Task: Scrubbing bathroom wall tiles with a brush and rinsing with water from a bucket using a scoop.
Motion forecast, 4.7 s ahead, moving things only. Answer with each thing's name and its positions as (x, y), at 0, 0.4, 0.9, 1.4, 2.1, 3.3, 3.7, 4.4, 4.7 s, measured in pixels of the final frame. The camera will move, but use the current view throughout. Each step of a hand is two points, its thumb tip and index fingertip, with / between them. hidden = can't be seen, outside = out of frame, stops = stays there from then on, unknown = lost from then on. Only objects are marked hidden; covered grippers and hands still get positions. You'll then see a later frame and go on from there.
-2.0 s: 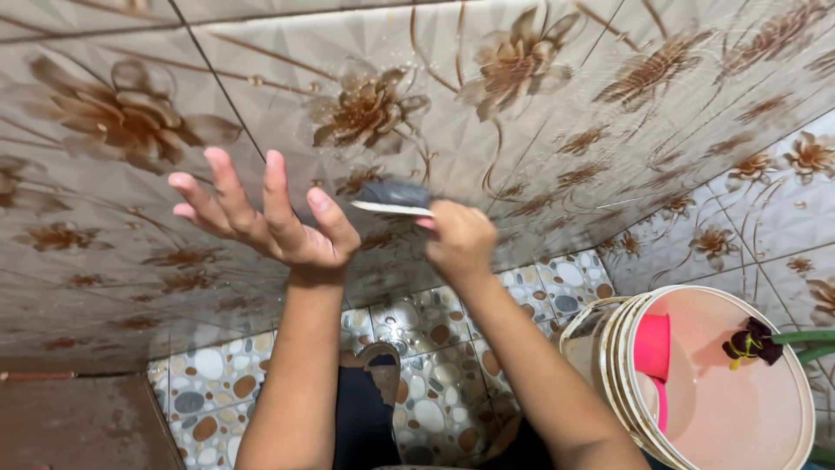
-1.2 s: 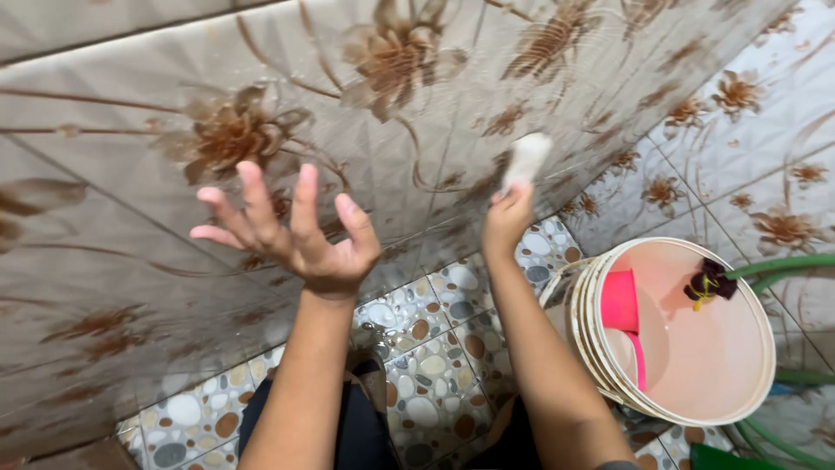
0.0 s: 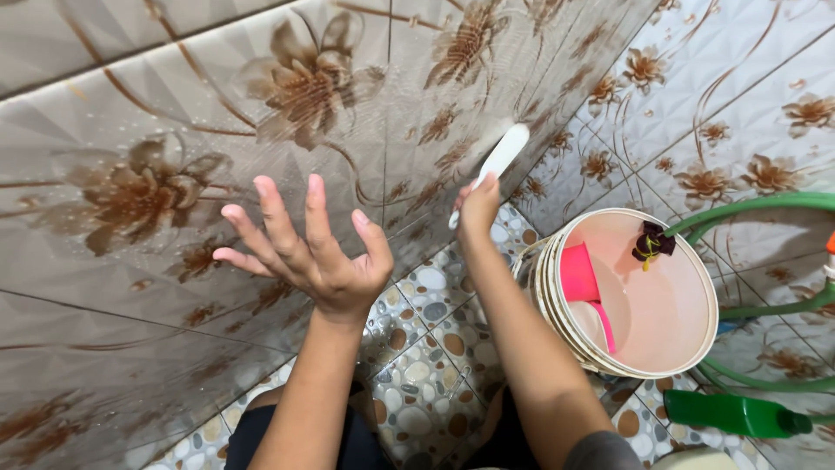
white scrub brush with dark bristles: (494, 164) (518, 123) (514, 60) (541, 34) (423, 91) (385, 173) (430, 188) (500, 163) (484, 165)
left hand: (351, 213)/(313, 180) (347, 209)/(304, 177) (331, 201)/(287, 169) (318, 195)/(272, 164) (302, 200)/(266, 169) (363, 215)/(362, 188) (410, 207)/(413, 182) (479, 198)/(475, 183) (481, 202)/(477, 187)
right hand: (492, 173)/(473, 183) (513, 133)/(491, 144) (511, 76)/(495, 89) (532, 61)/(511, 72) (418, 138)/(407, 128) (408, 182)/(410, 183) (422, 199)/(426, 198) (506, 183)/(499, 189) (485, 191)/(484, 190)

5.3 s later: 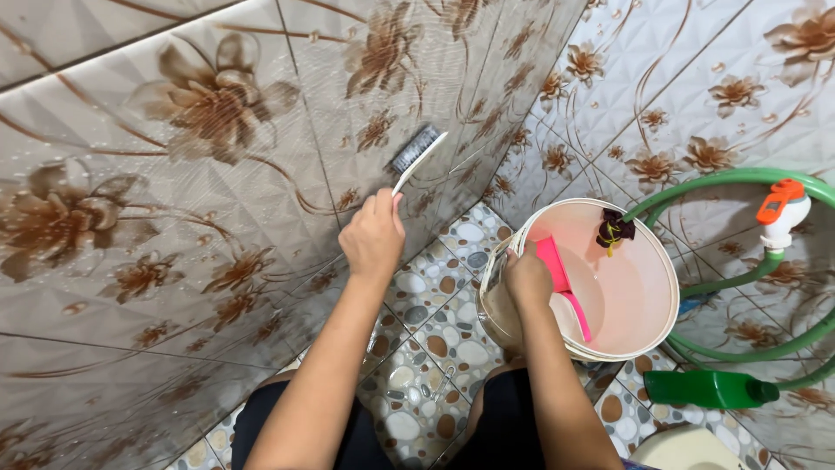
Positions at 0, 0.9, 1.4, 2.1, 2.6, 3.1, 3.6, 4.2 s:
white scrub brush with dark bristles: (411, 164) (444, 161) (474, 133) (494, 83) (494, 124) (491, 143) (481, 167) (470, 154)
left hand: (399, 195)/(390, 192) (431, 184)/(418, 195) (461, 153)/(448, 166) (481, 118)/(465, 130) (483, 145)/(469, 156) (480, 162)/(465, 171) (475, 182)/(462, 189) (456, 174)/(443, 183)
right hand: (509, 251)/(524, 245) (512, 252)/(522, 257) stops

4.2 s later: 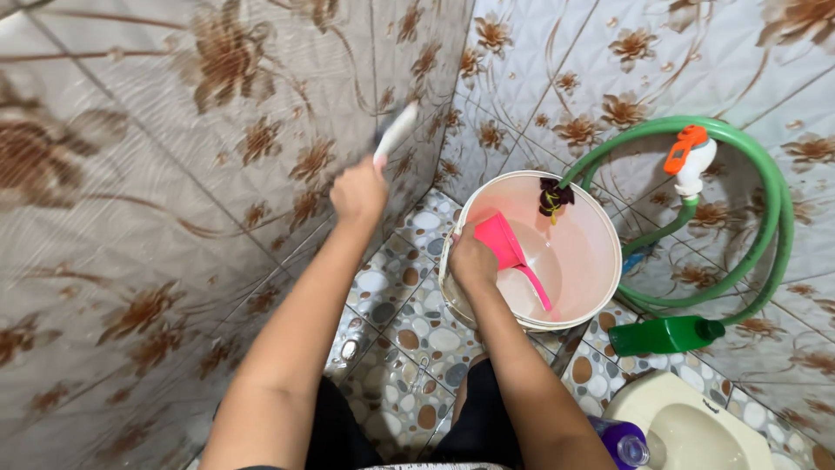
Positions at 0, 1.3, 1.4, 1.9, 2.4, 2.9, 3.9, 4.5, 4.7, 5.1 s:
white scrub brush with dark bristles: (391, 137) (347, 212) (343, 175) (323, 160) (302, 160) (280, 145) (373, 125) (381, 61) (376, 140) (364, 132)
left hand: (380, 159)/(372, 171) (338, 228)/(329, 241) (333, 201)/(323, 215) (317, 195)/(306, 213) (299, 199)/(288, 220) (281, 190)/(274, 209) (366, 149)/(355, 164) (373, 100)/(363, 117) (371, 153)/(361, 166) (357, 156)/(349, 169)

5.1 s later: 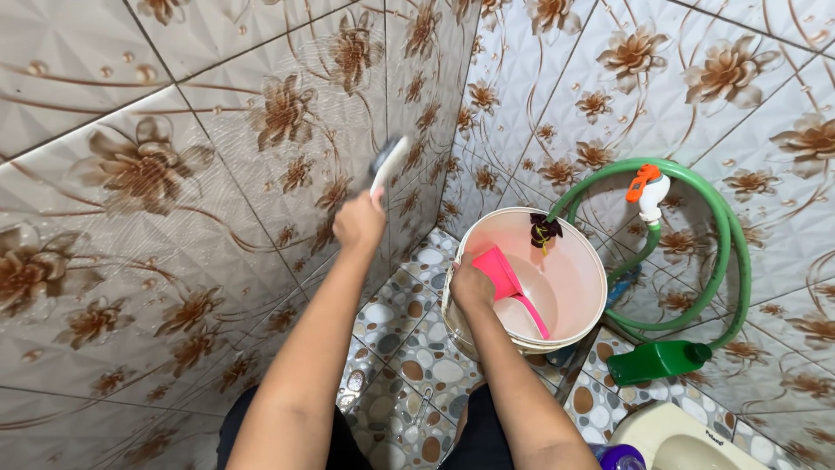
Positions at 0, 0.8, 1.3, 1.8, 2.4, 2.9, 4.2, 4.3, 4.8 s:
white scrub brush with dark bristles: (385, 168) (364, 216) (365, 227) (362, 231) (362, 245) (359, 249) (418, 328) stops
pink plastic water scoop: (497, 274) (497, 274) (497, 274) (497, 274) (497, 274) (497, 274) (506, 300) (508, 292) (509, 285)
left hand: (378, 188)/(370, 200) (357, 240)/(349, 252) (358, 245)/(351, 259) (356, 247)/(348, 262) (354, 263)/(348, 276) (353, 267)/(346, 278) (407, 346)/(410, 341) (405, 350)/(409, 346) (395, 344)/(391, 342)
right hand: (454, 264)/(465, 265) (453, 262)/(465, 262) (456, 263)/(466, 264) (455, 264)/(466, 266) (457, 265)/(468, 266) (454, 264)/(466, 266) (524, 305)/(536, 311) (527, 293)/(538, 295) (516, 313)/(526, 320)

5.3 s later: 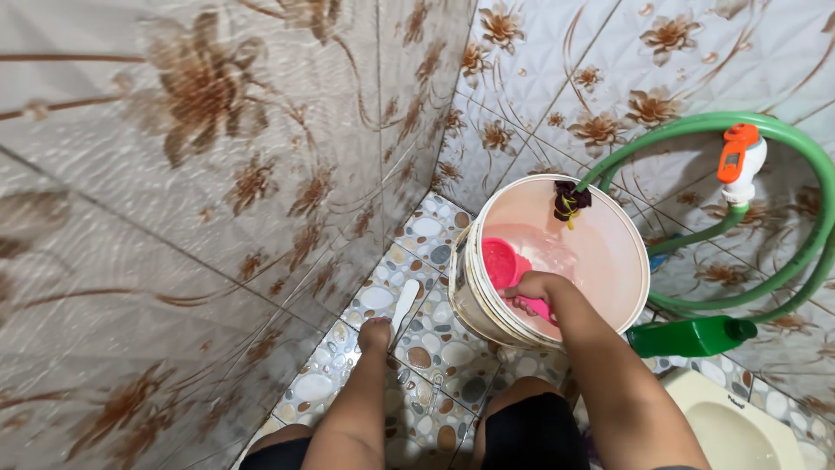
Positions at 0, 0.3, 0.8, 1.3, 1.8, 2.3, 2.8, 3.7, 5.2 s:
white scrub brush with dark bristles: (403, 307) (393, 306) (430, 307) stops
pink plastic water scoop: (502, 268) (502, 257) (504, 221) (489, 42) (506, 11) (439, 36) (348, 166) outside hidden
left hand: (385, 317)/(386, 320) (398, 308)/(391, 317) (398, 244)/(406, 251) (421, 149)/(432, 139) (392, 159)/(402, 142) (309, 234)/(326, 206) (250, 289)/(278, 237) (149, 404)/(145, 336) (143, 391)/(134, 334)
right hand: (500, 297)/(507, 302) (505, 272)/(505, 280) (513, 264)/(498, 262) (471, 113)/(471, 124) (485, 99)/(491, 118) (416, 174)/(449, 192) (356, 315)/(410, 307) outside unknown

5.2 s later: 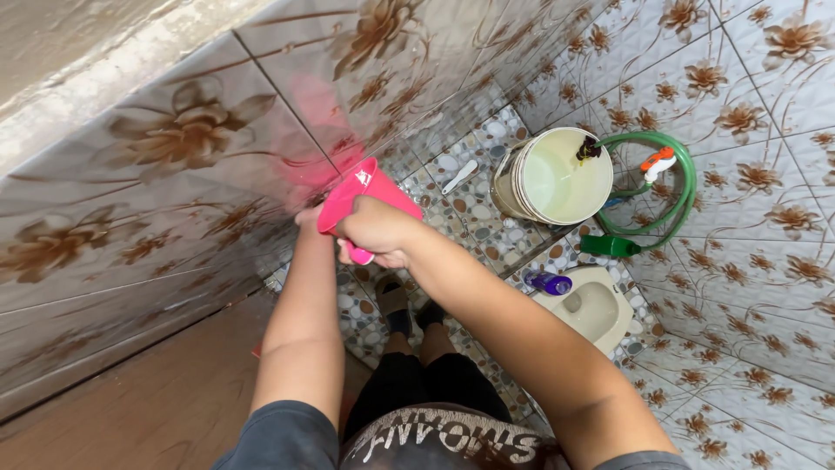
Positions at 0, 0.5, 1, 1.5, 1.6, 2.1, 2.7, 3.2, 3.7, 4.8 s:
pink plastic water scoop: (363, 196) (403, 203) (504, 164) (544, 127) (547, 126) (533, 113) (531, 148) (553, 139) (510, 170) (528, 147)
left hand: (330, 184)/(337, 157) (351, 179)/(357, 156) (427, 145)/(427, 154) (462, 129)/(482, 128) (461, 118)/(478, 118) (480, 96)/(504, 118) (529, 174)/(508, 114) (553, 177)/(530, 108) (500, 165)/(474, 166) (423, 185)/(437, 173)
right hand: (321, 223)/(304, 217) (412, 235)/(402, 213) (495, 230)/(512, 184) (515, 206)/(526, 146) (519, 205)/(528, 147) (543, 167)/(567, 136) (531, 194)/(526, 191) (541, 161)/(518, 151) (525, 193)/(563, 157) (527, 165)/(533, 155)

